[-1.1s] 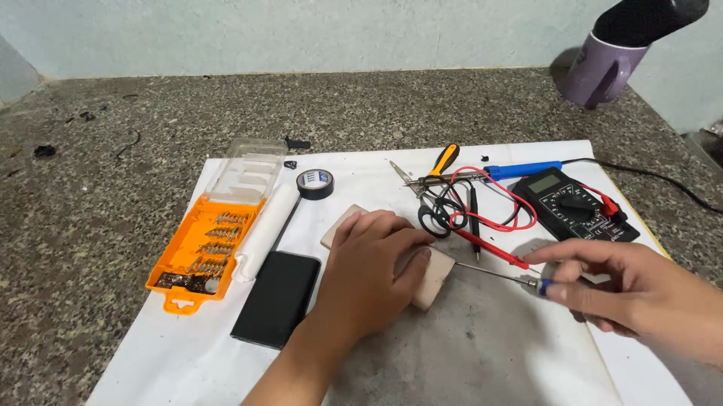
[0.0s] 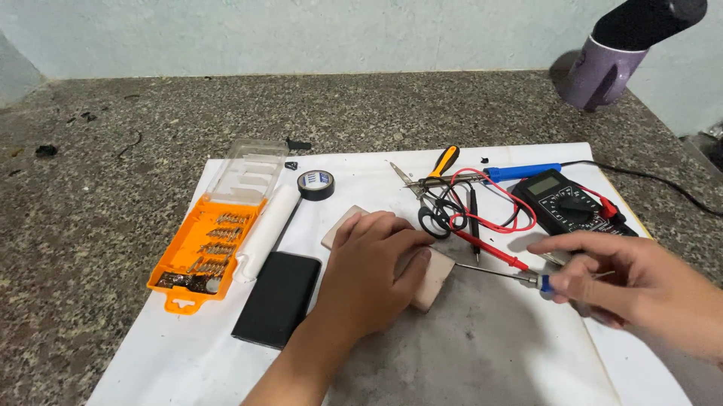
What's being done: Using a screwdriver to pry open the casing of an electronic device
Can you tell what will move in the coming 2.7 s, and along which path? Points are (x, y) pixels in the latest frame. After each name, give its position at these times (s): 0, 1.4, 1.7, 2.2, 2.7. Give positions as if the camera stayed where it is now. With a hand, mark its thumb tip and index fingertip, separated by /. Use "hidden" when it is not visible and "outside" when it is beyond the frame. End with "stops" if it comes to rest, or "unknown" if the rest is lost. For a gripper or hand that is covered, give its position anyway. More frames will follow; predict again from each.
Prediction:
right hand: (554, 281)/(521, 255) (555, 290)/(527, 261) (563, 271)/(524, 263) (550, 268)/(520, 266) (572, 283)/(529, 266)

